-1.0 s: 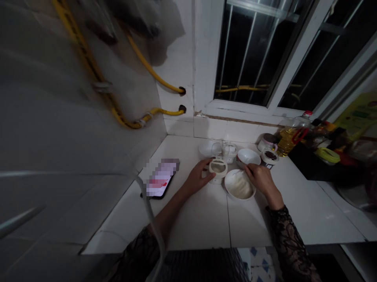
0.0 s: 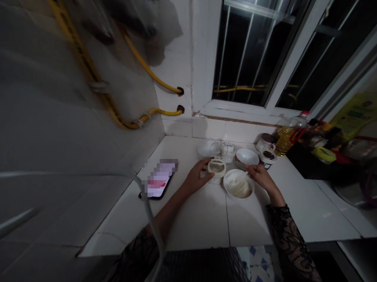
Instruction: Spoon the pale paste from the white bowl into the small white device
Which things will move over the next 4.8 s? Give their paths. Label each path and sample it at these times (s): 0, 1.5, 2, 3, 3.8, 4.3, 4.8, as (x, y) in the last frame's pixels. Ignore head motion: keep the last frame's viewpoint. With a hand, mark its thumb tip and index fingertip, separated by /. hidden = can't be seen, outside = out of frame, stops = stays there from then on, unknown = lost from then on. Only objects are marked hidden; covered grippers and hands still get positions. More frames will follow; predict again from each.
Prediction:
small white plastic spoon: (242, 176) (237, 166) (237, 183) (242, 178) (234, 164) (236, 165) (236, 183)
right hand: (243, 165)/(251, 176) (246, 160)/(248, 171) (236, 175)/(246, 184) (245, 166)/(254, 176) (243, 155)/(247, 169) (245, 159)/(249, 171) (234, 175)/(243, 184)

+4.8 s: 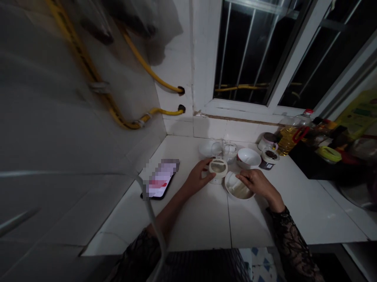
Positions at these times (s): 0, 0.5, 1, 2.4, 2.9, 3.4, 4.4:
small white plastic spoon: (238, 183) (243, 185) (245, 179) (243, 185) (247, 179) (245, 176) (246, 174)
right hand: (236, 175)/(245, 184) (245, 173)/(256, 182) (248, 167)/(257, 178) (242, 174)/(254, 182) (250, 167)/(260, 177) (248, 163)/(257, 175) (253, 164)/(263, 174)

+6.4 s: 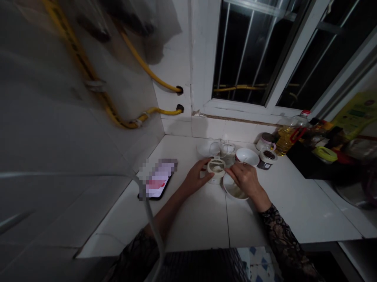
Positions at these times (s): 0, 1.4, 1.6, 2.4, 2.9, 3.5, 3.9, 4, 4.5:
small white plastic spoon: (223, 168) (245, 178) (245, 176) (223, 169) (244, 177) (241, 185) (245, 179) (244, 179) (237, 170)
right hand: (228, 168)/(233, 175) (250, 167)/(260, 178) (250, 165)/(259, 176) (228, 167)/(233, 175) (250, 167)/(254, 176) (244, 175)/(257, 181) (249, 169)/(259, 178) (249, 168)/(259, 177) (244, 160)/(251, 173)

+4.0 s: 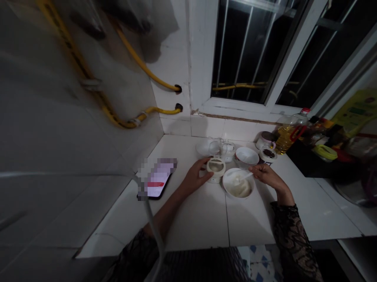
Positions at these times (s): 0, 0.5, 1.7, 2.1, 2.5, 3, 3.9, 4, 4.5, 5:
small white plastic spoon: (244, 178) (236, 169) (222, 165) (224, 167) (244, 169) (244, 183) (245, 174) (243, 170) (223, 167) (245, 172)
right hand: (248, 167)/(259, 176) (243, 159)/(250, 172) (224, 164)/(228, 167) (227, 167)/(230, 171) (251, 160)/(256, 170) (246, 173)/(256, 180) (248, 164)/(255, 174) (248, 161)/(254, 171) (228, 166)/(231, 172) (252, 162)/(258, 173)

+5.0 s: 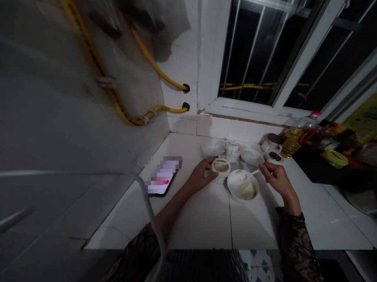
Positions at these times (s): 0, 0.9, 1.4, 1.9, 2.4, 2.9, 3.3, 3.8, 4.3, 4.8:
small white plastic spoon: (251, 174) (252, 180) (252, 179) (252, 179) (243, 163) (245, 169) (244, 185) (250, 180) (247, 174) (227, 169)
right hand: (258, 165)/(264, 176) (255, 169)/(265, 179) (255, 169)/(263, 179) (255, 168)/(263, 179) (253, 157)/(254, 170) (254, 163)/(259, 174) (245, 177)/(256, 185) (254, 169)/(263, 180) (253, 164)/(259, 175) (234, 167)/(237, 175)

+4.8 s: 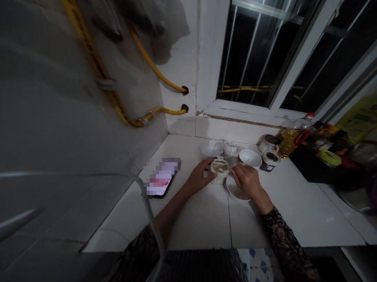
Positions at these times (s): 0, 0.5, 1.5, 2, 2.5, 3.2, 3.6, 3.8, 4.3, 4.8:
small white plastic spoon: (226, 169) (245, 181) (248, 179) (246, 176) (227, 169) (243, 185) (246, 183) (247, 183) (247, 179) (246, 174)
right hand: (233, 168)/(235, 175) (248, 173)/(255, 182) (252, 168)/(260, 178) (252, 167)/(258, 178) (234, 168)/(236, 174) (244, 178)/(256, 185) (251, 172)/(260, 181) (250, 172)/(260, 181) (251, 169)/(259, 179) (251, 164)/(259, 175)

